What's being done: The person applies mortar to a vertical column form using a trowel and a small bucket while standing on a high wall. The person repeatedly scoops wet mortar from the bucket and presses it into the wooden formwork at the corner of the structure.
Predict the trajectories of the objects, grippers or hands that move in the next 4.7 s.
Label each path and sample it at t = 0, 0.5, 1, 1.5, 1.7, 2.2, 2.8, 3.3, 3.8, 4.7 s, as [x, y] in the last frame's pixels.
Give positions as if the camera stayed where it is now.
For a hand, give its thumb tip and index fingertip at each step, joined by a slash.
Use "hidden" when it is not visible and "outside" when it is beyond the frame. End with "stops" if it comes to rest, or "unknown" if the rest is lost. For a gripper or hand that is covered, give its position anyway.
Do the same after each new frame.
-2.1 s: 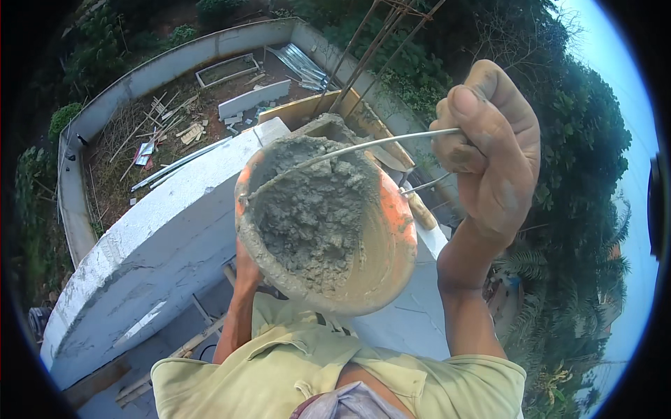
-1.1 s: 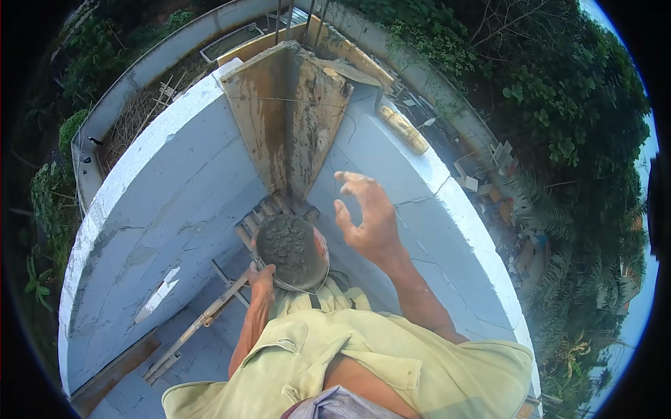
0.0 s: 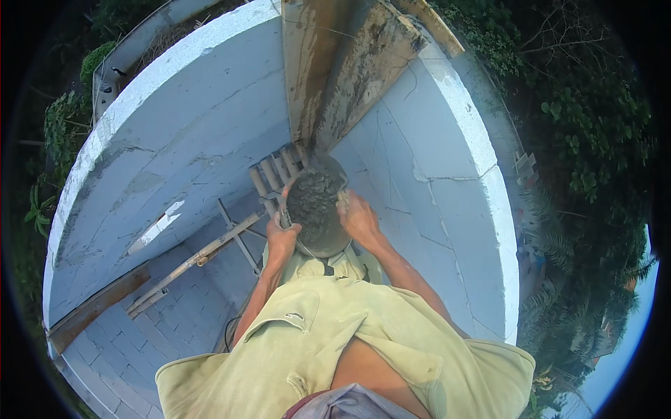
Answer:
mortar-stained orange bucket: [318, 207] [319, 216] [317, 207] [289, 212] [282, 210] [271, 176] [256, 181] [272, 169] [283, 171] [302, 159]
wooden-handled trowel: [338, 186] [329, 183] [343, 196] [306, 231] [295, 233] [302, 194] outside [405, 15] [426, 24] [326, 179]
left hand: [296, 224]/[292, 212] [300, 223]/[294, 206] [302, 213]/[296, 206] [275, 207]/[269, 207] [257, 209]/[250, 211] [237, 184]/[231, 178] [231, 177]/[226, 173] [244, 160]/[233, 166] [250, 156]/[239, 161] [283, 160]/[266, 156]
right hand: [346, 207]/[350, 195] [344, 197]/[341, 186] [356, 206]/[359, 198] [321, 232]/[316, 224] [313, 235]/[310, 234] [338, 203]/[329, 211] [408, 34]/[425, 18] [412, 55]/[427, 33] [442, 71]/[448, 42] [338, 188]/[334, 184]

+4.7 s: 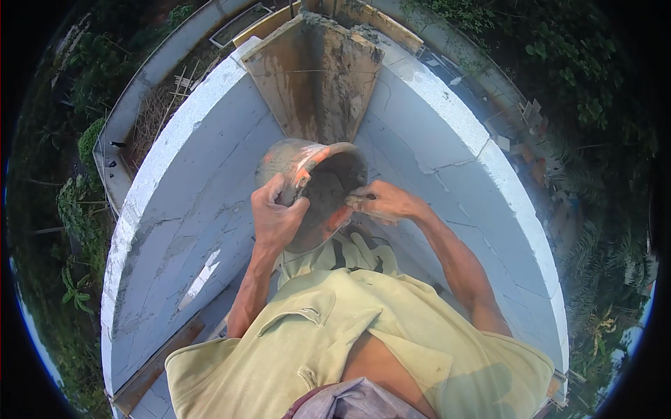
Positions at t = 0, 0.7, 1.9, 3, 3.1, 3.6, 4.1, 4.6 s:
mortar-stained orange bucket: [312, 191] [297, 182] [320, 184] [318, 177] [317, 175] [297, 174] [291, 181] [317, 172]
wooden-handled trowel: [341, 200] [337, 165] [334, 157] [326, 213] [327, 214] [368, 94] [362, 18] [323, 207]
left hand: [297, 196]/[281, 198] [259, 175]/[249, 181] [295, 175]/[284, 179] [298, 189]/[288, 194] [294, 188]/[284, 193] [260, 183]/[250, 189] [256, 186]/[245, 194] [286, 169]/[274, 176]
right hand: [354, 204]/[351, 200] [385, 179]/[361, 170] [352, 208]/[344, 179] [351, 223]/[341, 214] [352, 221]/[340, 213] [421, 125]/[395, 108] [391, 76]/[395, 41] [356, 221]/[344, 198]

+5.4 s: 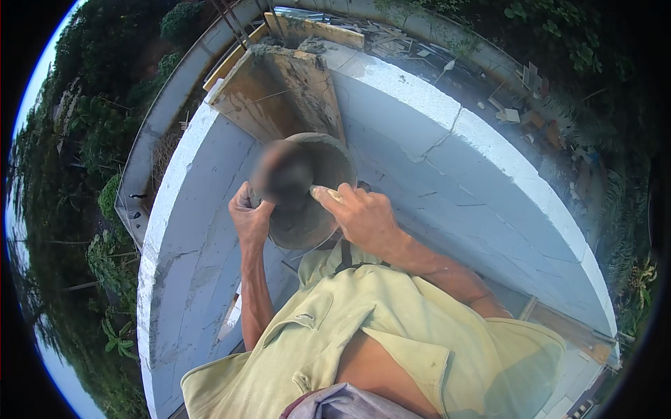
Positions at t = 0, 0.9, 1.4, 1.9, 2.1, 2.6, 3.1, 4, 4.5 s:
mortar-stained orange bucket: [304, 191] [318, 181] [342, 208] [314, 207] [299, 210] [272, 211] [337, 193] [457, 333] [453, 352]
wooden-handled trowel: [309, 191] [323, 212] [350, 211] [323, 231] [322, 204] [296, 27] [310, 179] [434, 307] [438, 344]
left hand: [269, 194]/[257, 200] [295, 199]/[285, 211] [314, 221]/[302, 225] [286, 229]/[282, 237] [273, 231]/[264, 230] [272, 219]/[266, 218] [291, 191]/[294, 191] [437, 223]/[449, 212] [485, 128]/[482, 104]
right hand: [341, 213]/[326, 196] [351, 223]/[349, 206] [368, 215]/[360, 203] [357, 228]/[344, 228] [367, 205]/[351, 204] [325, 47]/[334, 23] [332, 222]/[338, 210] [406, 312]/[412, 314] [421, 339]/[421, 340]

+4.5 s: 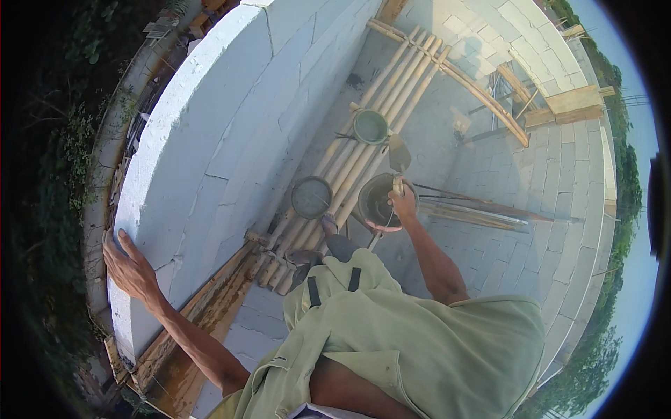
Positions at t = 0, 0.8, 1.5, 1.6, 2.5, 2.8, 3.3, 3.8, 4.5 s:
mortar-stained orange bucket: [385, 203] [339, 155] [334, 153] [334, 153] hidden hidden hidden hidden hidden
wooden-handled trowel: [399, 168] [353, 157] [323, 177] [308, 186] [256, 220] [165, 321] hidden hidden hidden
mortar-stained orange bucket: [311, 197] [311, 197] [311, 197] [310, 200] [294, 254] [248, 332] [161, 389] [145, 405] [134, 397]
left hand: [118, 231]/[104, 230] [105, 257]/[98, 250] [94, 291]/[81, 283] [94, 292]/[81, 284] [122, 236]/[105, 233] [194, 324]/[190, 316] [179, 370]/[157, 346] [185, 408]/[156, 388] [172, 410]/[156, 374]
right hand: [391, 192]/[393, 190] [350, 170]/[352, 169] [317, 196]/[319, 196] [308, 200]/[311, 201] [290, 249]/[289, 244] [232, 339]/[229, 328] unknown

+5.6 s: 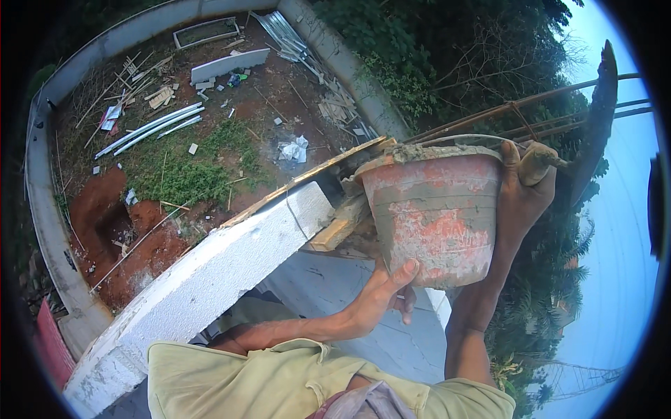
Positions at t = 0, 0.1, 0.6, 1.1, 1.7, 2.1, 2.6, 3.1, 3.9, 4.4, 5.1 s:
wooden-handled trowel: [579, 155] [593, 166] [601, 197] [598, 194] [607, 206] [545, 140] [632, 253] [537, 290] [309, 345] [320, 310] [313, 336]
mortar-stained orange bucket: [433, 215] [437, 216] [442, 224] [449, 227] [452, 228] [438, 225] [442, 264] [396, 334] [305, 331] [299, 330] [309, 344]
left hand: [407, 261]/[419, 263] [405, 257]/[421, 263] [399, 255]/[424, 268] [410, 262]/[422, 261] [402, 262]/[424, 256] [393, 257]/[428, 260] [376, 262]/[396, 247] [312, 301]/[326, 293] [281, 326]/[277, 320] [282, 334]/[273, 321] [302, 353]/[293, 338]
right hand: [511, 148]/[526, 149] [512, 147]/[526, 148] [517, 156]/[531, 161] [532, 158]/[541, 165] [521, 156]/[529, 169] [520, 163]/[527, 162] [547, 241]/[561, 244] [471, 348]/[481, 330] [326, 365]/[327, 355] [338, 320]/[335, 314] [324, 340]/[323, 334]

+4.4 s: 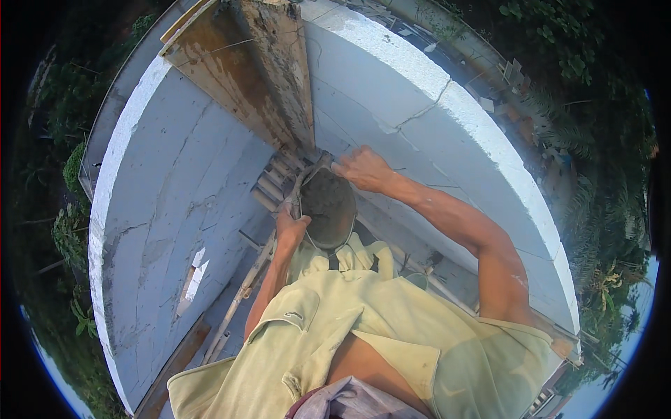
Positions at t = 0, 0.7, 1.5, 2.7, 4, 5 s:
wooden-handled trowel: [323, 168] [337, 209] [318, 222] outside [315, 190] outside
mortar-stained orange bucket: [324, 206] [319, 214] [311, 206] [296, 180] [304, 153] [274, 141]
left hand: [301, 214]/[291, 202] [308, 225]/[299, 210] [285, 220]/[281, 202] [272, 185]/[273, 175] [268, 160]/[261, 155] [239, 149]/[235, 138]
right hand: [352, 177]/[346, 170] [351, 211]/[353, 206] [334, 221]/[337, 224] outside [334, 194]/[332, 200] outside

